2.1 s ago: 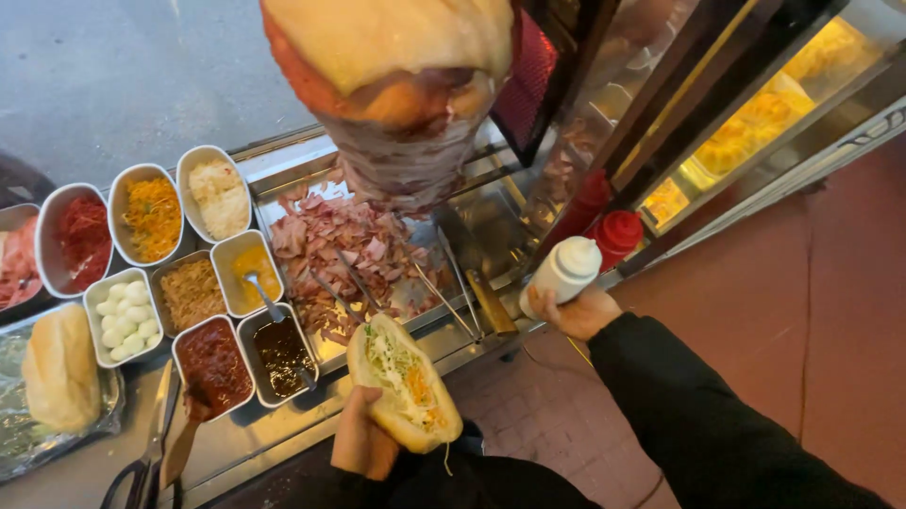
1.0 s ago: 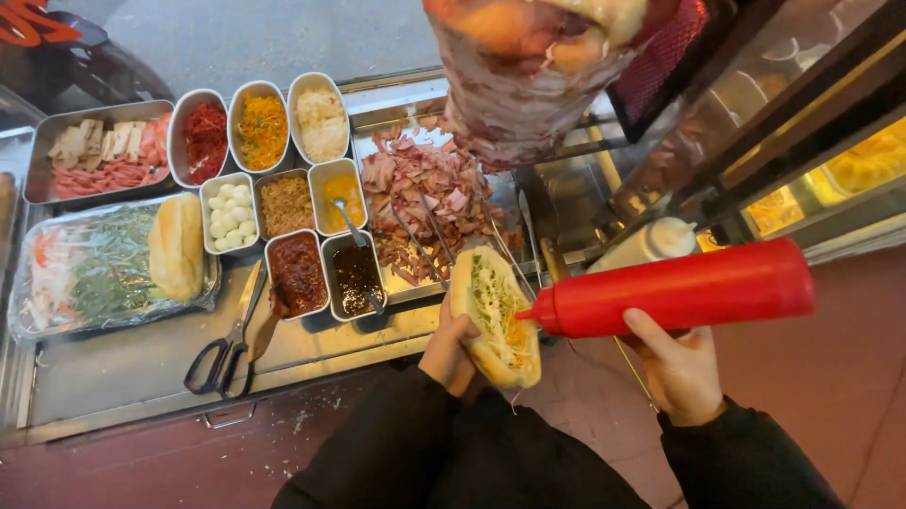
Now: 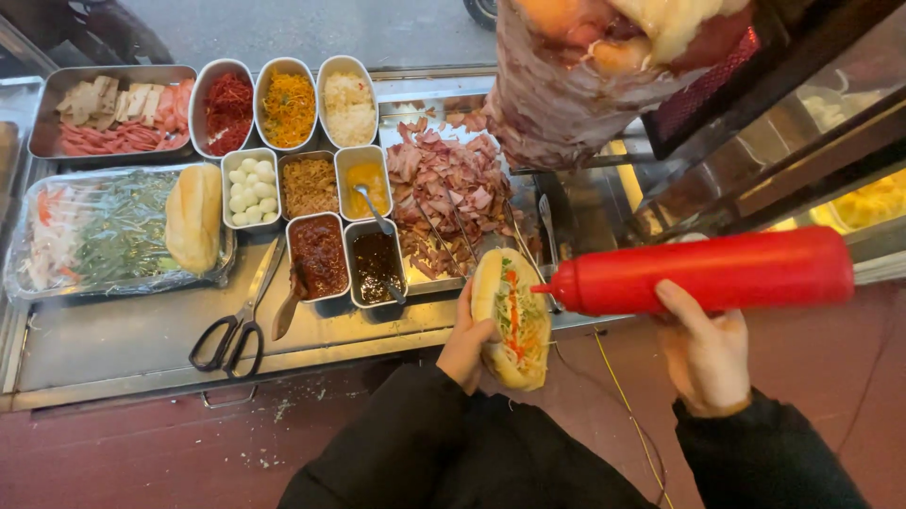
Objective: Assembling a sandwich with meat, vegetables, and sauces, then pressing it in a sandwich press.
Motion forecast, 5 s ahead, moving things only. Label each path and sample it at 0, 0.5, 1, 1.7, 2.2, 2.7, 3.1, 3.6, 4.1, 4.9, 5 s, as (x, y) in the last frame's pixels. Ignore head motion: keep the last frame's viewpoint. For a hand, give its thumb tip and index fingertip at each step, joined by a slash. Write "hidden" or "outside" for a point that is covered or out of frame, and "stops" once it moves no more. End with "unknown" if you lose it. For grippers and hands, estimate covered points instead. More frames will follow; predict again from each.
filled baguette sandwich: (511, 320) (415, 306) (316, 321) (290, 284) (314, 268) (342, 257) (301, 249) (283, 240) (302, 251) (317, 258) (318, 261)
red squeeze bottle: (701, 274) (736, 276) (744, 255) stops
metal sauce spoon: (395, 293) (395, 293) (395, 293) (402, 300) (388, 270) (340, 236) (377, 251) (376, 283) stops
long metal tongs: (453, 235) (453, 235) (453, 235) (453, 235) (453, 235) (453, 235) (453, 235) (453, 235) (489, 256) (475, 269) (487, 263)
left hand: (494, 333)/(477, 278) (395, 318)/(400, 287) (295, 338)/(295, 298) (259, 281)/(286, 262) (298, 268)/(276, 249) (319, 270)/(306, 235) (279, 267)/(263, 231) (255, 264)/(240, 225) (273, 273)/(261, 232) (293, 277)/(271, 242) (294, 279)/(272, 244)
right hand: (666, 288)/(694, 258) (740, 263)/(714, 264) (640, 316)/(630, 325) (425, 317)/(432, 331) (430, 307)/(432, 328) (377, 268)/(386, 290) (424, 281)/(430, 303) (433, 268)/(449, 278) (493, 290)/(508, 258) (482, 297)/(486, 276) (488, 291)/(493, 272)

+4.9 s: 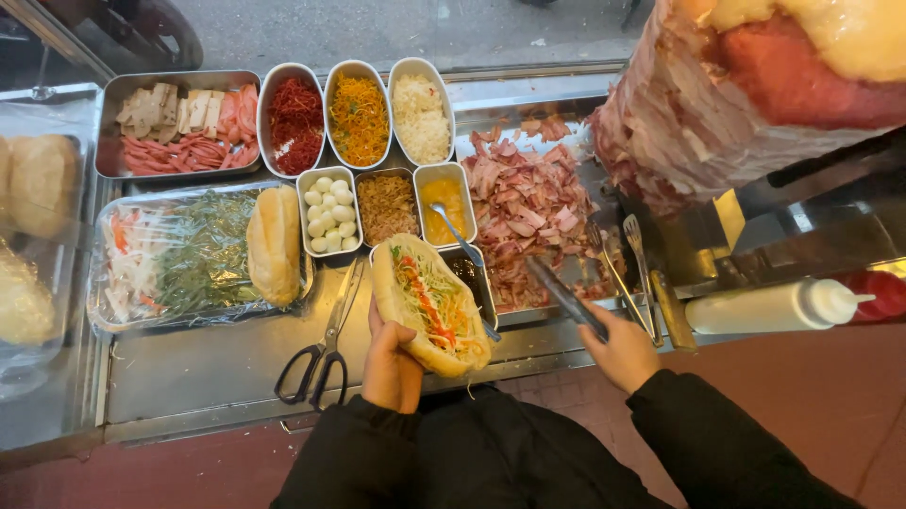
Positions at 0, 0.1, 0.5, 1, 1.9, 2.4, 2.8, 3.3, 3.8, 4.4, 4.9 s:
filled baguette sandwich: (429, 305) (430, 308) (424, 318) (420, 323) (510, 256) (547, 242) (446, 248) (458, 275) (487, 260) (507, 249) (506, 255)
long metal tongs: (569, 300) (582, 294) (611, 287) (539, 307) (579, 261) (575, 282) (580, 302) (554, 294) (586, 310) (566, 322) (567, 293)
portion of sliced meat: hidden hidden hidden hidden hidden hidden hidden hidden (524, 241) (501, 257) (516, 271)
left hand: (414, 332)/(374, 283) (414, 334)/(375, 285) (408, 343)/(368, 293) (405, 349)/(365, 298) (501, 260)/(460, 231) (525, 266)/(503, 209) (433, 268)/(414, 216) (437, 290)/(420, 239) (468, 275)/(456, 226) (489, 276)/(479, 227) (479, 251)/(461, 224)
right hand: (579, 331)/(579, 306) (586, 325)/(587, 302) (624, 306)/(629, 295) (552, 313)/(549, 314) (600, 305)/(598, 279) (590, 325)/(597, 287) (594, 326)/(598, 315) (567, 322)/(570, 303) (615, 355)/(611, 317) (586, 370)/(591, 329) (580, 352)/(594, 310)

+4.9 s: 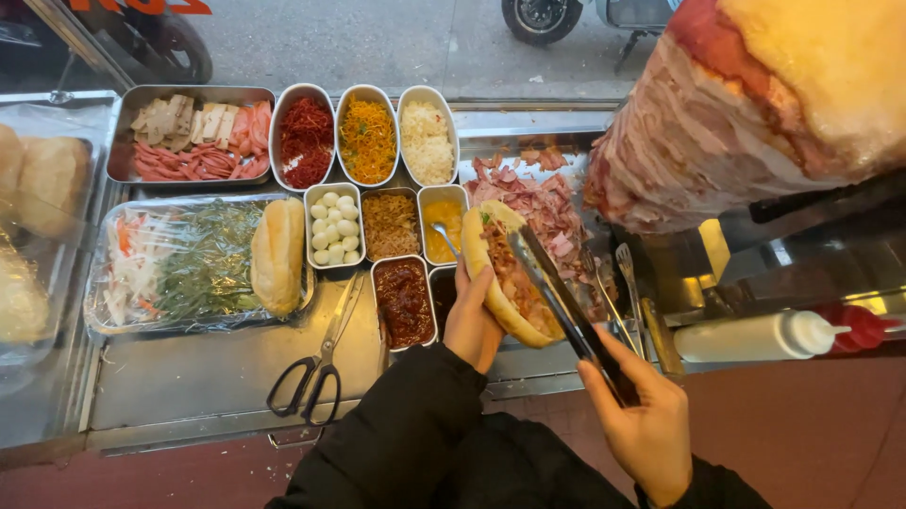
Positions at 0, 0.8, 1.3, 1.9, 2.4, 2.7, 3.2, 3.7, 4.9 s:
filled baguette sandwich: (512, 274) (517, 297) (546, 310) (424, 443) outside outside outside outside hidden
long metal tongs: (569, 314) (559, 327) (646, 332) (509, 499) outside outside outside outside outside
portion of sliced meat: (521, 290) (529, 312) (553, 328) hidden hidden hidden hidden hidden hidden
left hand: (487, 269)/(469, 243) (504, 297)/(476, 260) (498, 290)/(532, 272) (380, 503)/(404, 406) outside outside outside outside outside
right hand: (582, 369)/(596, 330) (582, 385)/(591, 348) (648, 375)/(663, 346) (563, 504)/(541, 460) outside outside outside outside outside

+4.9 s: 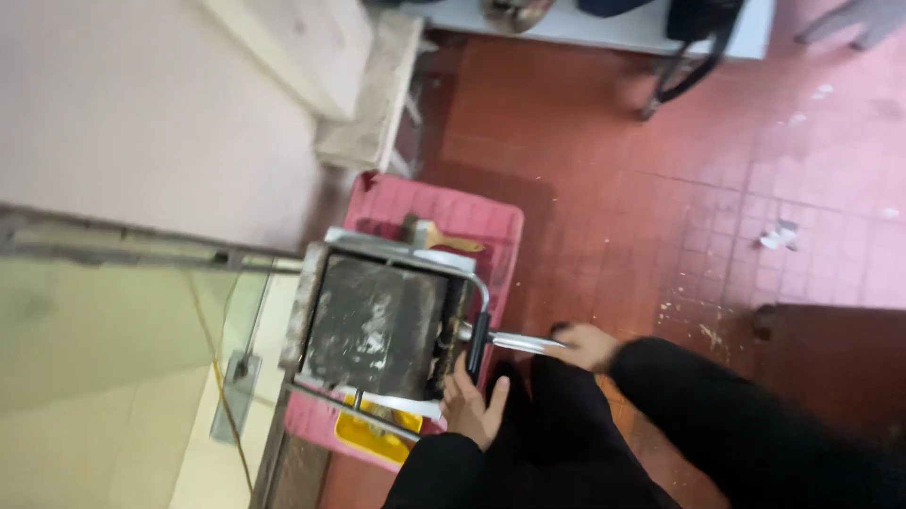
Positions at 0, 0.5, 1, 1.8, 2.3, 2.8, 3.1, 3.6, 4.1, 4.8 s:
long metal tongs: (517, 342) outside outside outside stops
right hand: (544, 355)/(559, 361) outside outside outside outside outside outside outside outside outside

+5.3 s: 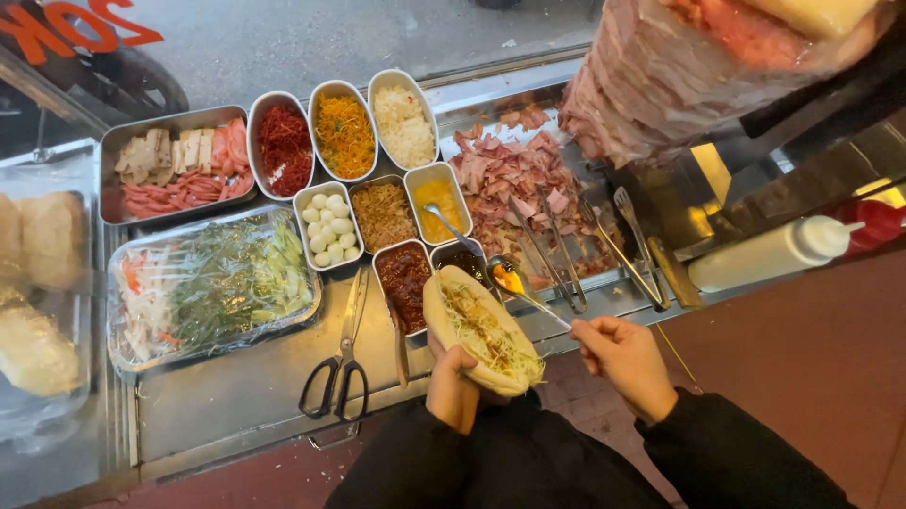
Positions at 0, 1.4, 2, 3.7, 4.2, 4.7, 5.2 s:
filled baguette sandwich: (481, 331) (660, 293) (676, 274) (635, 303) (680, 283) (675, 277) (671, 301)
white squeeze bottle: (769, 253) (888, 288) outside (777, 247) stops
red squeeze bottle: (866, 226) (866, 226) (866, 226) (875, 252) outside outside outside
metal sauce spoon: (532, 298) (479, 308) stops
left hand: (467, 364)/(441, 312) (649, 316)/(624, 268) (665, 295)/(639, 241) (624, 305)/(618, 293) (660, 295)/(656, 261) (661, 296)/(636, 243) (653, 317)/(645, 280)
right hand: (571, 325)/(581, 350) (837, 301)/(850, 267) (860, 282)/(883, 240) (867, 240)/(833, 230) (870, 303)/outside (885, 287)/outside outside

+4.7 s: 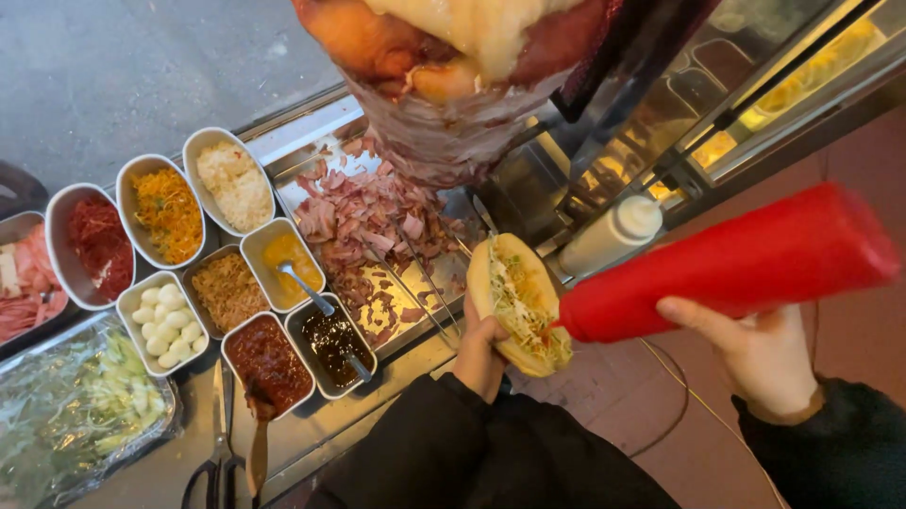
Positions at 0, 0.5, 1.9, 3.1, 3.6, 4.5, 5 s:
filled baguette sandwich: (518, 304) (525, 325) (252, 414) (322, 417) (388, 349) (397, 306) (393, 300)
red squeeze bottle: (722, 266) (748, 261) hidden hidden (649, 216) stops
long metal tongs: (418, 290) (418, 290) (347, 278) (414, 318) (457, 289) (462, 268) (428, 300)
portion of sliced meat: hidden hidden hidden hidden hidden (387, 262) (376, 290)
left hand: (502, 332)/(482, 272) (504, 352)/(502, 305) (218, 469)/(248, 400) (296, 467)/(311, 406) (378, 353)/(345, 349) (384, 338)/(361, 291) (387, 331)/(375, 297)
right hand: (669, 300)/(695, 256) (773, 238)/(723, 227) (380, 302)/(370, 270) (447, 316)/(436, 309) (491, 304)/(478, 284) (511, 299)/(501, 272) (469, 337)/(467, 298)

